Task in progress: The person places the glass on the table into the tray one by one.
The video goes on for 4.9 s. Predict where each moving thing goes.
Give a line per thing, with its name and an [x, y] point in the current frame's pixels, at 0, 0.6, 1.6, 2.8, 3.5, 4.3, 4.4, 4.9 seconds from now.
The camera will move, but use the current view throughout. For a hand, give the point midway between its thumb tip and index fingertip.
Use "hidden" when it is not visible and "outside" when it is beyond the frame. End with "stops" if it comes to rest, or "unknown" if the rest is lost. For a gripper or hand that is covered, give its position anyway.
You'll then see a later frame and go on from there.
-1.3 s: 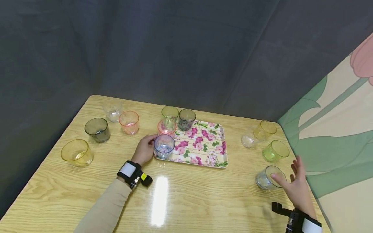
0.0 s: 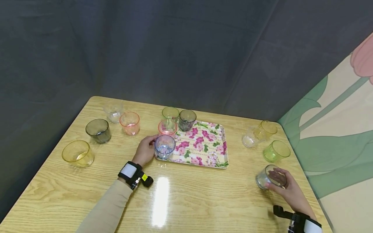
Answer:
light blue glass: [270, 177] [262, 165] [216, 139] [188, 135] [187, 133] stops
right hand: [275, 175] [266, 163] [219, 138] [191, 134] [189, 133] [189, 132] [189, 132] [204, 126]

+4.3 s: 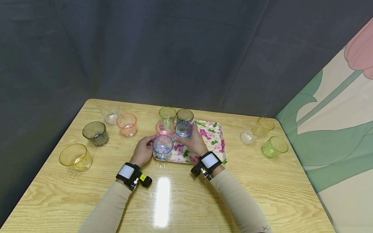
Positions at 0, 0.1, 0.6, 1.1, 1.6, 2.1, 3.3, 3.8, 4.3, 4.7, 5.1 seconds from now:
light green glass: [274, 147] [274, 147] [274, 147] [274, 147] [274, 147] [275, 148] [279, 145] [250, 143] [215, 148] [200, 149] [191, 151]
right hand: [186, 131] [186, 131] [201, 125] [258, 121] [303, 136] [286, 143] [284, 141] [253, 140] [217, 146] [201, 149] [193, 149]

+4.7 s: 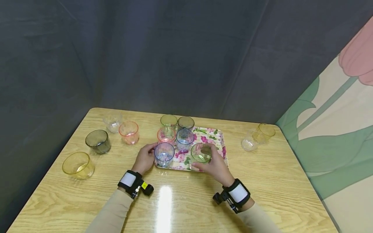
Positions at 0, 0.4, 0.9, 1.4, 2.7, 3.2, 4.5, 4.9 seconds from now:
light green glass: [201, 155] [192, 157] [188, 157] [185, 157] stops
left hand: [160, 147] [161, 147] [160, 148] [160, 148] [160, 147] [160, 148] [124, 134] [68, 139]
right hand: [202, 154] [194, 155] [189, 156] [186, 156] [209, 151] [233, 169] stops

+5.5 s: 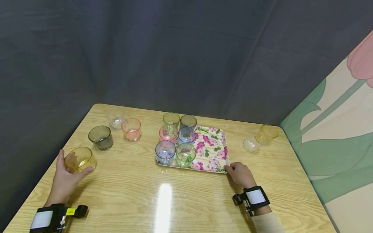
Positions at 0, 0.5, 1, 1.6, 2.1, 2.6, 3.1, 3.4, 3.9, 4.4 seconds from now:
yellow glass: [81, 161] [81, 161] [82, 162] [107, 156] [151, 161] [186, 176] [193, 174] [192, 173] [200, 170] [211, 165]
left hand: [78, 158] [86, 157] [88, 157] [114, 155] [156, 162] [189, 176] [188, 169] [185, 168] [157, 149] [154, 152]
right hand: [233, 171] [233, 171] [233, 171] [234, 156] [218, 150] [210, 150] [205, 161] [197, 171] [204, 169] [216, 162]

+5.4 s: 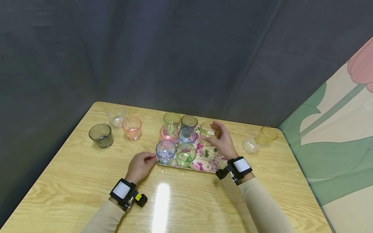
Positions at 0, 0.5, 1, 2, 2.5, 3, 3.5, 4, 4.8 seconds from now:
right hand: [214, 129] [211, 127] [209, 126] [210, 126] [220, 126] [233, 149] [233, 168] [232, 174] [232, 173]

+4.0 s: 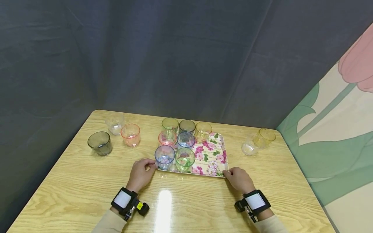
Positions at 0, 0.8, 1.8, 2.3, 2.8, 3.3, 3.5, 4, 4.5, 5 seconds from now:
dark smoky gray glass: [100, 144] [100, 144] [100, 143] [99, 144] [99, 144] [108, 146] [110, 148] [127, 150] [161, 158] [186, 172]
right hand: [232, 176] [232, 176] [231, 176] [232, 176] [231, 176] [231, 176] [231, 176] [233, 156] [210, 150] [202, 157]

